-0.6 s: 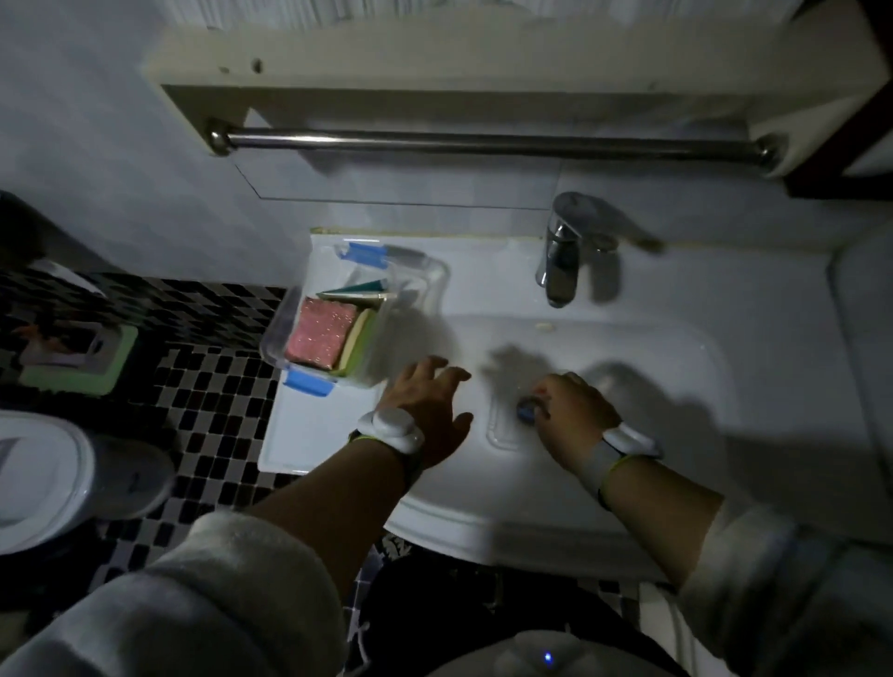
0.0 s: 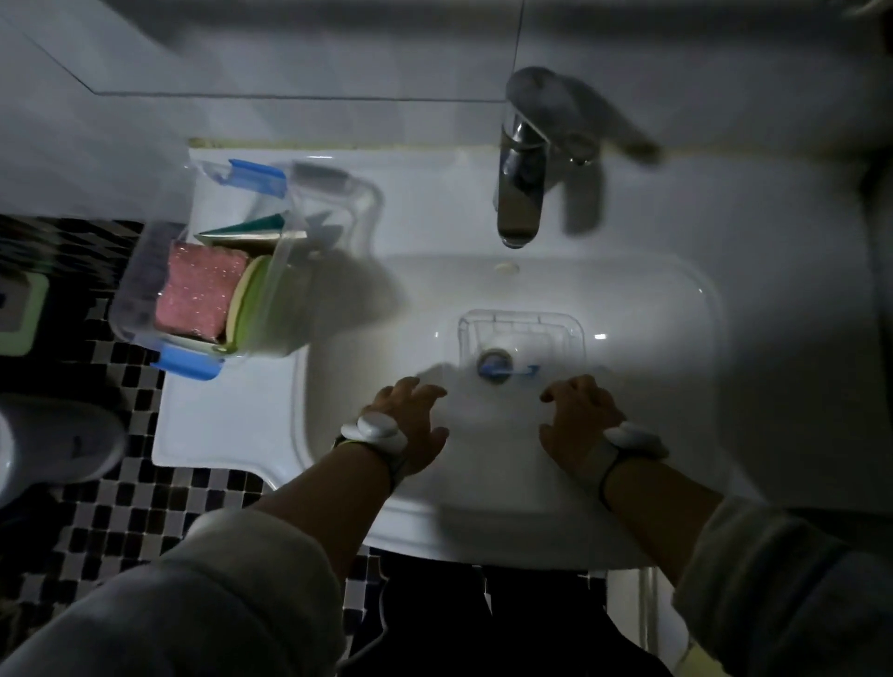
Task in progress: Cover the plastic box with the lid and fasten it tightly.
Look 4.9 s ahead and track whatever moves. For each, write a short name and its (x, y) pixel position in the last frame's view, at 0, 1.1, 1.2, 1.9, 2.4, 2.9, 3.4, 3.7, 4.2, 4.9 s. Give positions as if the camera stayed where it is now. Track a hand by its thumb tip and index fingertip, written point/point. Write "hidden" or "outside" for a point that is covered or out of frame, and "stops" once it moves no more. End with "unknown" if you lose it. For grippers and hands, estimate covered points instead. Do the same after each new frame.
clear plastic lid with blue handle: (519, 363) (481, 407) (478, 397) (449, 365) (437, 345) (411, 311) (368, 305) (335, 296) (252, 256) (210, 248)
clear plastic box with blue latches holding sponges: (220, 276) (220, 276) (220, 276) (220, 276) (220, 276) (220, 276) (239, 271) (250, 269) (265, 262) (253, 266)
left hand: (448, 430)/(442, 387) (422, 415)/(418, 395) (413, 397)/(411, 389) (353, 355)/(347, 343) (332, 334)/(312, 318) (248, 330)/(278, 366) (230, 356)/(206, 344) (200, 352)/(200, 353) (149, 317)/(127, 314) (99, 276)/(120, 291)
right hand: (544, 423)/(546, 396) (541, 415)/(545, 429) (546, 407)/(546, 421) (535, 352)/(541, 350) (532, 323)/(548, 284) (508, 287)/(502, 241) (462, 267)/(452, 232) (417, 252)/(406, 219) (325, 213)/(324, 184) (275, 207)/(289, 193)

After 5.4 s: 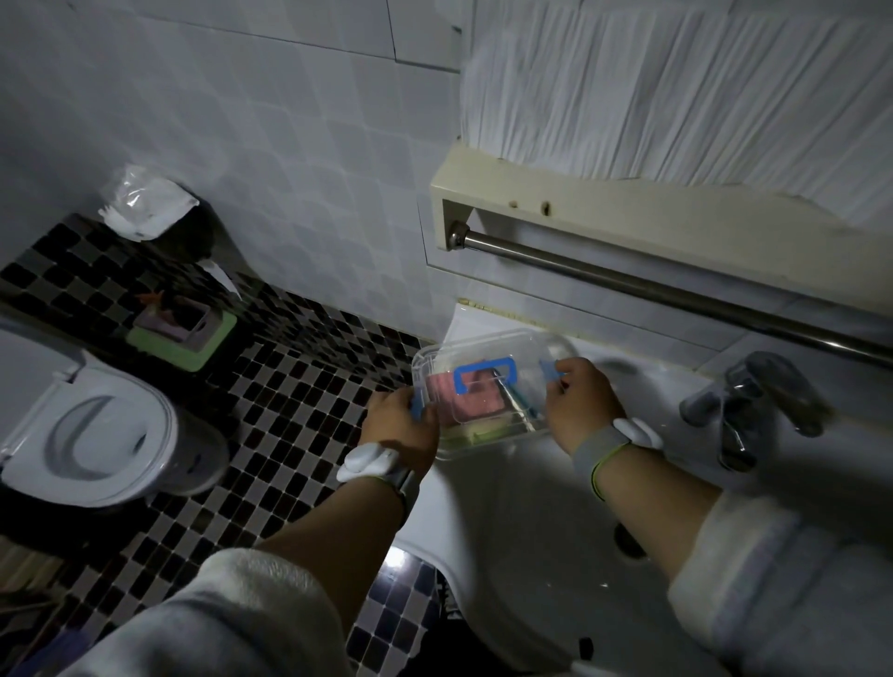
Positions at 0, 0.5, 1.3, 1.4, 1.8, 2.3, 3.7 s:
clear plastic lid with blue handle: (487, 389) (489, 397) (489, 396) (489, 397) (492, 398) (498, 397) (509, 339)
clear plastic box with blue latches holding sponges: (486, 398) (488, 402) (487, 403) (487, 404) (490, 405) (496, 405) (505, 349)
left hand: (432, 396)/(420, 392) (444, 403)/(422, 398) (439, 405)/(427, 412) (439, 405)/(427, 411) (439, 403)/(428, 418) (439, 397)/(422, 382) (464, 330)/(451, 301)
right hand: (554, 378)/(558, 363) (554, 392)/(557, 373) (554, 396)/(557, 418) (553, 394)/(554, 410) (556, 398)/(566, 398) (559, 409)/(570, 413) (566, 364)/(589, 347)

